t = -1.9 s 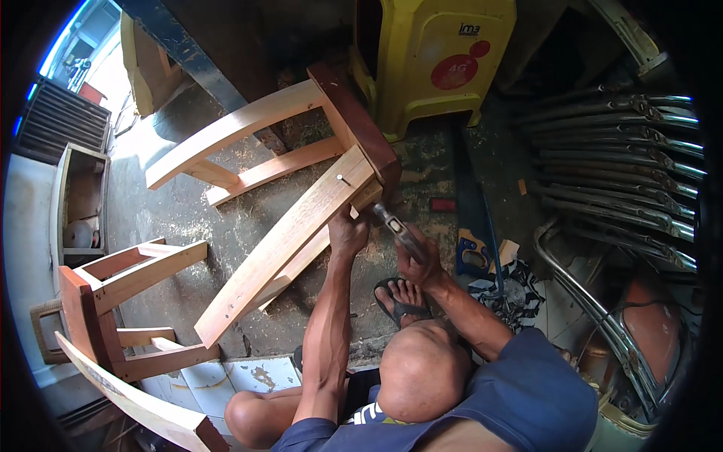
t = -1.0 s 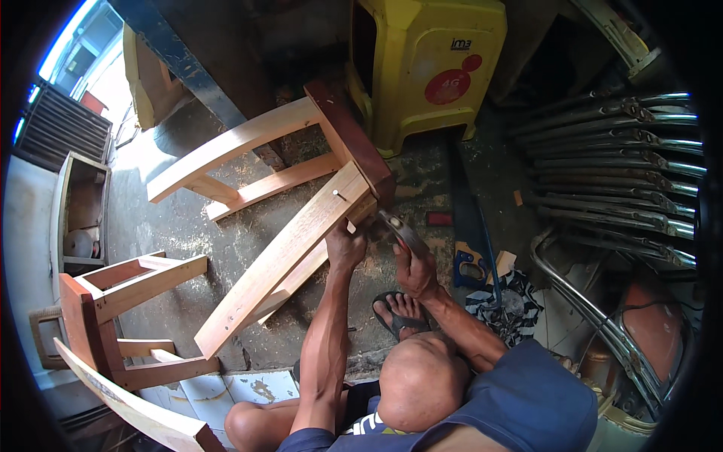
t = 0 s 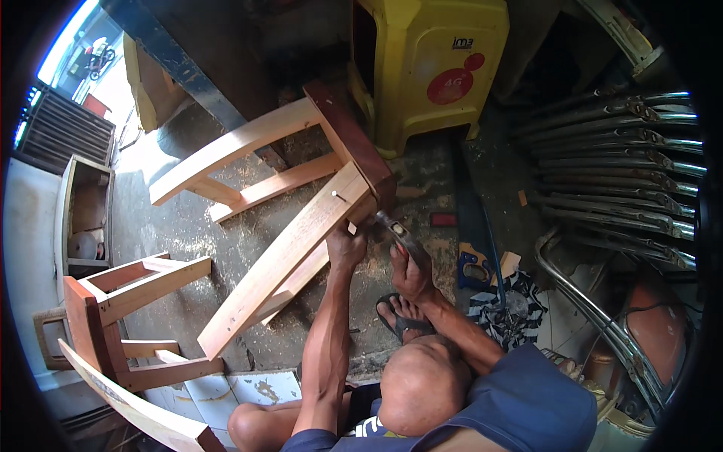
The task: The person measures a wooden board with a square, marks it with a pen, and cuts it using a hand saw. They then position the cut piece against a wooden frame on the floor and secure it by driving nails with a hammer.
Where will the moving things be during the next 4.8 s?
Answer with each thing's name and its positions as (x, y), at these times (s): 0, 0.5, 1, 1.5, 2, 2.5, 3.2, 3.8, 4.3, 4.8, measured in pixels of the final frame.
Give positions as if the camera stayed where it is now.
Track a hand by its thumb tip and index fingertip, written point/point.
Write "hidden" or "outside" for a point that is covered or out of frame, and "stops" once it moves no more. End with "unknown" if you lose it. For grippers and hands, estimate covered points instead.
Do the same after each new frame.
wooden chair frame with reddish-brown seat: (345, 145) (351, 144) (352, 141) (352, 144) (356, 140) (354, 141) (356, 138) (355, 137) (357, 137) (351, 143)
claw hammer with orange handle: (403, 238) (399, 228) (417, 256) (406, 239) (402, 226) (412, 220) (412, 212) (409, 206) (410, 209) (442, 176)
short wooden crosspiece: (361, 211) (367, 209) (367, 206) (367, 206) (371, 201) (375, 202) (380, 198) (381, 193) (382, 194) (365, 209)
left hand: (364, 214)/(356, 201) (371, 221)/(360, 208) (372, 217)/(359, 204) (372, 215)/(359, 202) (376, 213)/(362, 197) (378, 214)/(361, 197) (382, 210)/(364, 191) (382, 209)/(364, 190) (383, 208)/(366, 189) (355, 233)/(325, 197)
right hand: (392, 250)/(395, 233) (392, 240)/(393, 225) (432, 265)/(419, 251) (405, 236)/(410, 228) (417, 228)/(415, 221) (439, 213)/(434, 209) (441, 208)/(440, 198) (436, 199)/(431, 196) (437, 202)/(435, 197) (448, 176)/(435, 188)

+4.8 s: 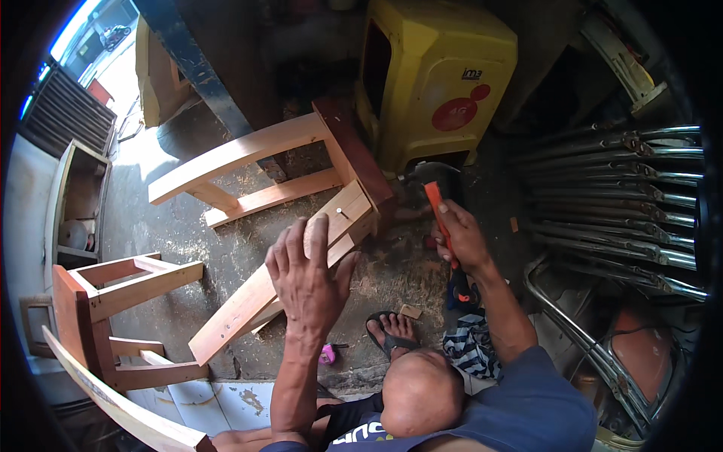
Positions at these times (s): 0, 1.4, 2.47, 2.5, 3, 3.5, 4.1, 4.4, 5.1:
wooden chair frame with reddish-brown seat: (350, 164) (348, 164) (339, 167) (339, 167) (338, 164) (337, 163) (329, 166) (332, 161) (334, 161)
claw hammer with orange handle: (436, 201) (439, 196) (408, 219) (407, 219) (403, 217) (394, 191) (370, 238) (386, 217) (388, 218)
left hand: (348, 254)/(321, 217) (341, 245)/(315, 204) (343, 239)/(317, 204) (344, 239)/(317, 204) (345, 238)/(321, 194) (333, 252)/(311, 226) (329, 249)/(316, 224) (333, 247)/(323, 219) (337, 245)/(326, 209)
right hand: (442, 202)/(428, 213) (435, 211)/(435, 223) (409, 242)/(411, 225) (409, 242)/(410, 225) (409, 243)/(411, 218) (410, 232)/(403, 185) (411, 258)/(408, 226) (398, 242)/(406, 221) (402, 235)/(418, 231)

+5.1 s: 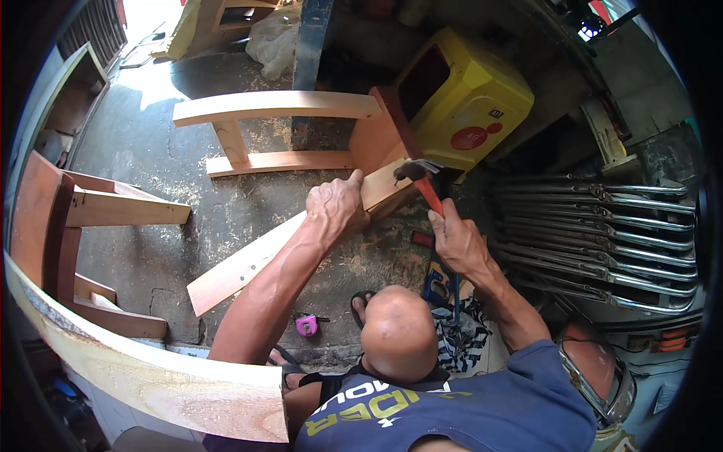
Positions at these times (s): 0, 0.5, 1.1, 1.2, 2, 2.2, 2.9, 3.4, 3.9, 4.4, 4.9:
claw hammer with orange handle: (428, 193) (436, 179) (473, 164) (474, 179) (434, 205) (595, 198) (437, 206) (546, 164) (428, 190) (430, 197) (465, 185)
right hand: (440, 206)/(445, 209) (434, 206)/(438, 212) (448, 203)/(449, 211) (449, 207)/(449, 212) (444, 220)/(449, 224) (511, 211)/(491, 211) (457, 213)/(461, 218) (496, 207)/(476, 209) (442, 210)/(447, 219) (450, 208)/(451, 216) (443, 207)/(445, 212)

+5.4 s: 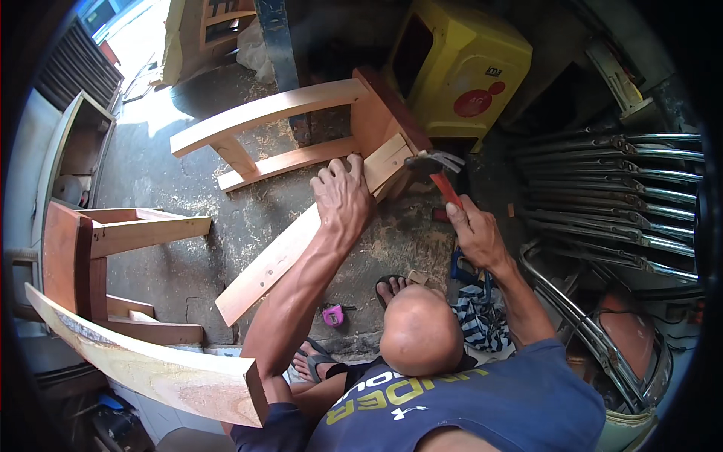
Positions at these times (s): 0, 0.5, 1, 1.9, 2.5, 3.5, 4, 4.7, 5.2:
wooden chair frame with reddish-brown seat: (378, 122) (390, 120) (385, 126) (390, 125) (383, 125) (374, 128) (377, 128) (373, 128) (358, 132)
claw hammer with orange handle: (445, 188) (450, 201) (442, 180) (441, 187) (433, 268) (434, 270) (392, 223) (435, 251) (450, 259)
short wooden crosspiece: (392, 184) (395, 188) (387, 197) hidden hidden (380, 192) (381, 193) (379, 197) (361, 186)
left hand: (369, 190)/(364, 164) (382, 210)/(367, 190) (372, 209)/(364, 195) (379, 210)/(370, 193) (376, 209)/(366, 193) (374, 212)/(362, 193) (377, 205)/(370, 202) (368, 221)/(365, 199) (363, 214)/(354, 198)
right hand: (456, 205)/(460, 212) (472, 207)/(471, 200) (466, 179)/(470, 175) (461, 176)/(468, 172) (441, 287)/(440, 278) (430, 289)/(431, 283) (383, 247)/(386, 244) (431, 276)/(435, 270) (482, 307)/(482, 304)

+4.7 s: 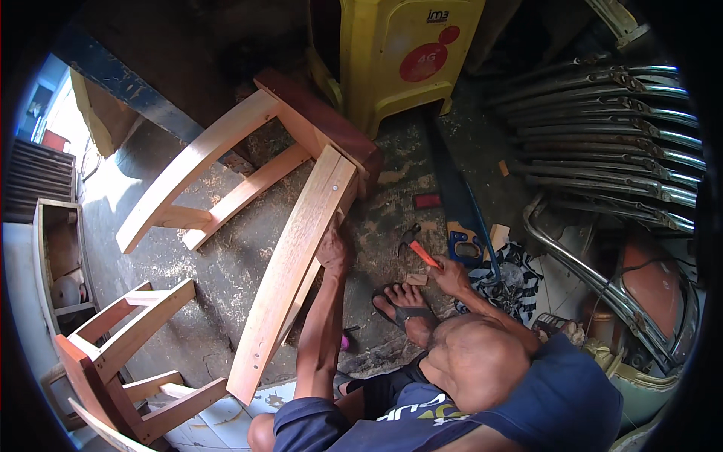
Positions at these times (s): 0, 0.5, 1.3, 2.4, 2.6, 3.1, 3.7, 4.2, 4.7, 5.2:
wooden chair frame with reddish-brown seat: (312, 130) (297, 140) (308, 151) (308, 151) (308, 151) (321, 129) (347, 178) (308, 236) (311, 242) (299, 242)
claw hammer with orange handle: (421, 253) (440, 259) (440, 259) (427, 251) (424, 221) (385, 99) (441, 177) (387, 243) (384, 247) (387, 258)
short wooden crosspiece: (345, 203) (321, 197) (326, 213) (326, 213) (326, 213) (350, 199) (321, 244) (295, 284) (309, 283) (296, 287)
small steel nail: hidden hidden hidden (158, 374) (170, 406) hidden hidden outside outside hidden
left hand: (343, 230)/(332, 208) (336, 224)/(321, 209) (350, 251)/(337, 232) (164, 376)/(171, 373) (172, 400)/(183, 394) (162, 387)/(169, 369) (129, 438)/(115, 404) outside outside (367, 402)/(335, 410)
right hand: (428, 268)/(432, 258) (491, 285)/(491, 281) (516, 295)/(518, 296) (436, 265)/(441, 254) (419, 240)/(425, 242) (354, 137)/(390, 141) (408, 195)/(432, 210) (368, 261)/(380, 263) (376, 260)/(382, 260) (391, 271)/(391, 267)

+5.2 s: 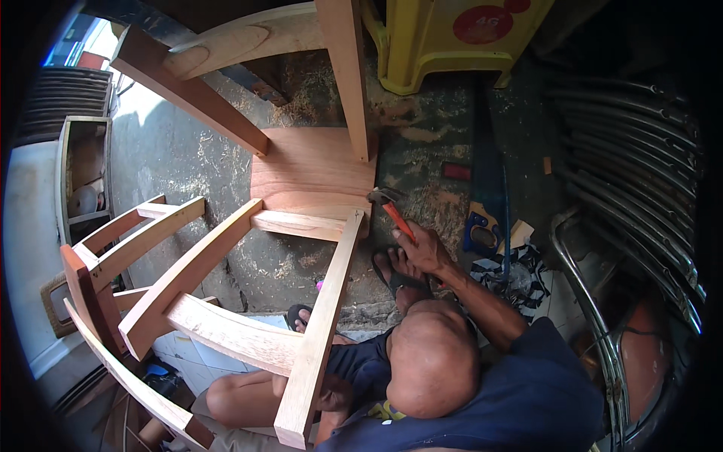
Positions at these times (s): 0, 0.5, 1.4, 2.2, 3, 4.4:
wooden chair frame with reddish-brown seat: (313, 181) (313, 181) (312, 178) (310, 180) (308, 163) (311, 155)
claw hammer with orange handle: (398, 219) (395, 217) (385, 220) (418, 214) (389, 202) (423, 205)
short wooden crosspiece: (298, 225) (298, 225) (297, 226) (302, 227) (327, 200) (335, 193)
small steel nail: hidden hidden hidden (320, 240) hidden (261, 209)
left hand: (327, 360)/(295, 358) (354, 229)/(338, 226) (352, 235)/(344, 235) (332, 245)/(316, 242) (265, 224)/(268, 221) (264, 210)/(279, 201)
right hand: (397, 235)/(400, 229) (397, 232)/(400, 226) (391, 234)/(398, 230) (423, 228)/(431, 207) (398, 207)/(404, 185) (433, 289)/(440, 272)

